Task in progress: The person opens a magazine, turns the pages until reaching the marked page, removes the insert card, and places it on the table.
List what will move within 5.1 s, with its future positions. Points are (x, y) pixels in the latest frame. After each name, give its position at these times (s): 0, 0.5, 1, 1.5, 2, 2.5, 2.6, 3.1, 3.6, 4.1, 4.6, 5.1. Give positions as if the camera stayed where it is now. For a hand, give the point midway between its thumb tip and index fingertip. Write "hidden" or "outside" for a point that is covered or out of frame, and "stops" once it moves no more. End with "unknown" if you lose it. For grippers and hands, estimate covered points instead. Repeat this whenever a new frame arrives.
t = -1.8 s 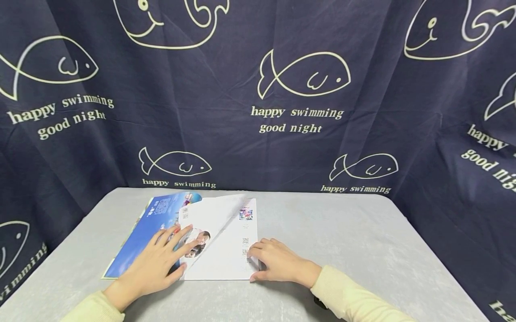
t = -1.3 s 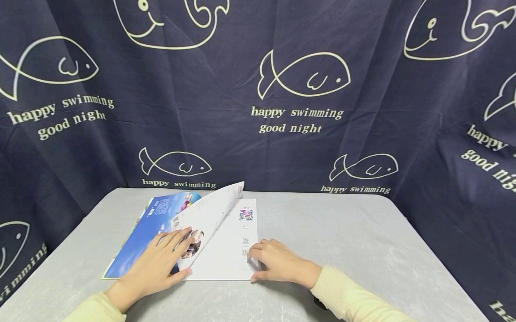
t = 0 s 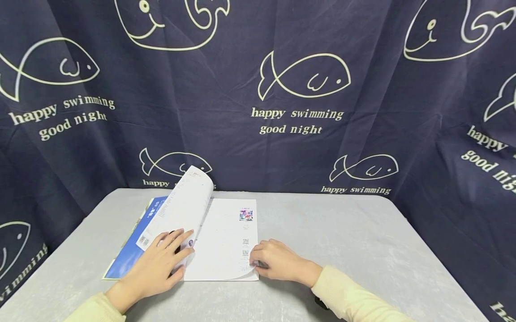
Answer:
left hand: (192, 260) (191, 262) (193, 263) (196, 265) (196, 269) (196, 270) (197, 269) (197, 267) (195, 266) (195, 261) (194, 254) (190, 248)
right hand: (259, 269) (259, 268) (259, 266) (256, 262) (254, 257) (253, 253) (252, 253) (253, 254) (255, 246) (256, 246) (253, 260) (253, 269)

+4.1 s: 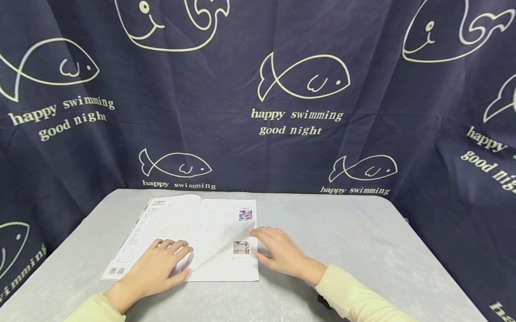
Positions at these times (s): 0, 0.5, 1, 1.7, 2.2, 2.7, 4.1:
left hand: (195, 261) (195, 254) (191, 248) (195, 252) (196, 255) (198, 257) (191, 260)
right hand: (256, 246) (253, 260) (253, 269) stops

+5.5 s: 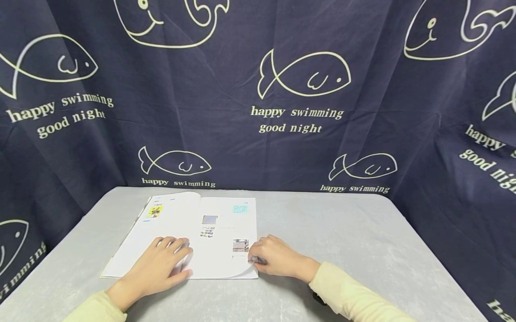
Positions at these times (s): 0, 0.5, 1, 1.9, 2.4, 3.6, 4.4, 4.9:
left hand: (195, 263) (197, 266) (197, 267) (197, 265) (196, 263) (194, 250) (193, 246) (196, 252)
right hand: (257, 264) (256, 263) (255, 256) (252, 250) (253, 244) (254, 253) (254, 266) (253, 270)

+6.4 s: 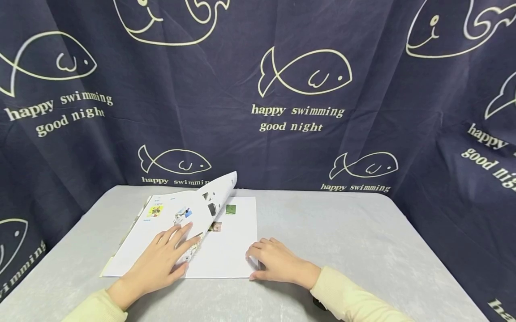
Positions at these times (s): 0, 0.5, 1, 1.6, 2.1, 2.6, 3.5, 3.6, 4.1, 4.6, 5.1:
left hand: (197, 251) (195, 253) (191, 256) (192, 258) (195, 260) (197, 264) (198, 266) (198, 266) (198, 264) (196, 262) (196, 259)
right hand: (253, 271) (253, 270) (255, 270) (259, 268) (258, 267) (258, 262) (254, 251) (253, 250) (253, 249) (253, 243) (255, 242)

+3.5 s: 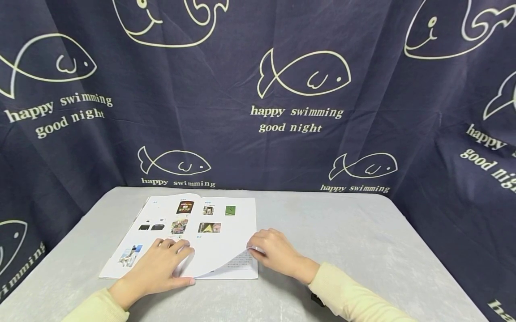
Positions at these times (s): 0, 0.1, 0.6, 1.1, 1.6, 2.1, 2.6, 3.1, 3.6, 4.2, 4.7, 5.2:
left hand: (198, 267) (198, 267) (197, 265) (195, 264) (195, 260) (194, 254) (192, 249) (192, 247) (195, 251) stops
right hand: (253, 252) (253, 251) (253, 250) (252, 244) (254, 243) (252, 258) (252, 267) stops

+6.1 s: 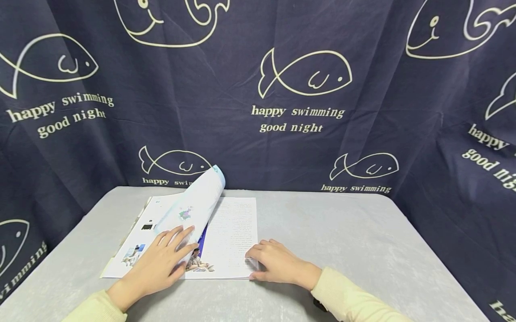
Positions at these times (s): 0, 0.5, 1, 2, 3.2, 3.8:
left hand: (195, 255) (194, 256) (193, 257) (193, 259) (199, 266) (201, 266)
right hand: (253, 270) (254, 269) (257, 268) (257, 266) (255, 258) (253, 253)

